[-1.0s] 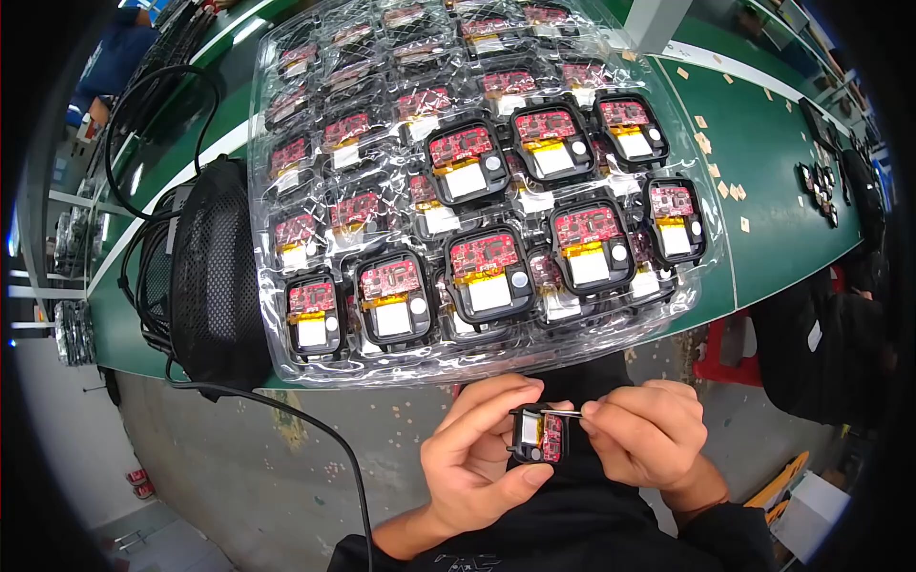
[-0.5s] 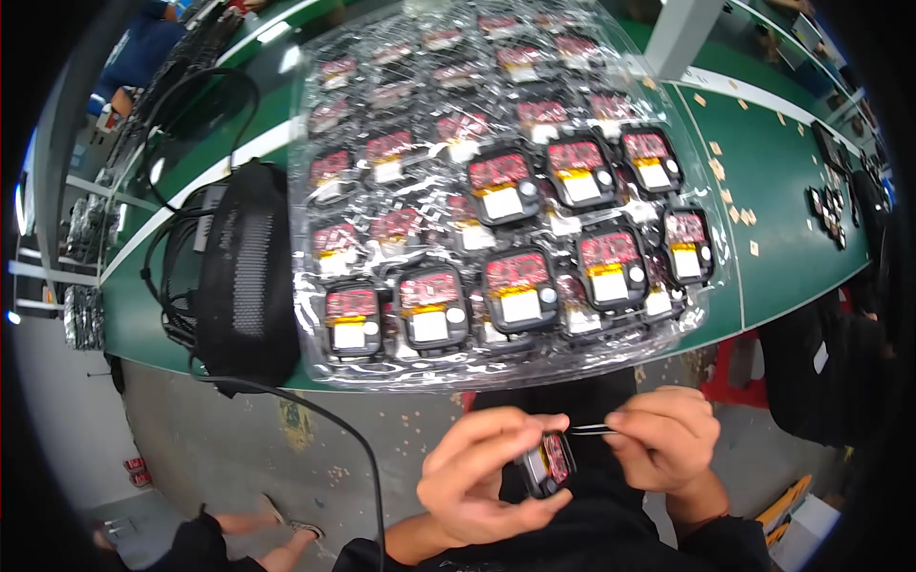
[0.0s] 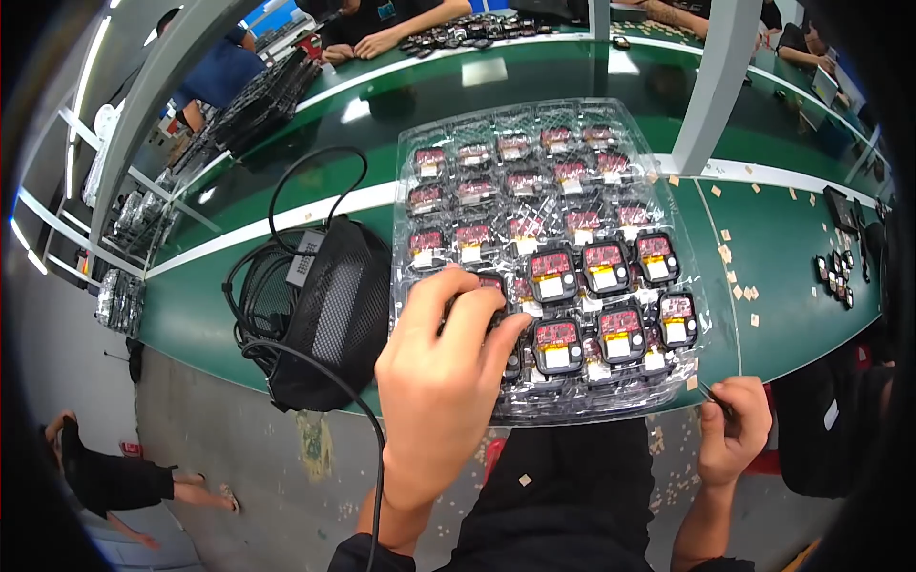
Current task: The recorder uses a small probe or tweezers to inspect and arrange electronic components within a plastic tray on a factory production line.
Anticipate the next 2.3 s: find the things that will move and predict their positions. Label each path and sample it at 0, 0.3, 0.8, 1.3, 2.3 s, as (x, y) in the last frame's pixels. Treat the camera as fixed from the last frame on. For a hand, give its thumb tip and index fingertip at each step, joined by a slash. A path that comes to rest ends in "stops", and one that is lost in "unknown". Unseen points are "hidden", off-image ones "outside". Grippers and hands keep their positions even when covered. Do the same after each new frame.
black watch case with red circuit board: (484, 295) (498, 280) (492, 286) stops
metal tweezers: (716, 398) (763, 360) hidden hidden (608, 459)
black watch case with red circuit board: (822, 267) (822, 267) (822, 267) (795, 313) (588, 466)
left hand: (512, 322)/(492, 303) (546, 341)/(510, 299) (622, 505)/(637, 498) (639, 505)/(654, 471) (572, 502)/(579, 442)
right hand: (706, 400)/(719, 387) (754, 369)/(761, 358) (812, 291)/(831, 280) (791, 327)/(802, 329) (603, 476)/(616, 443)

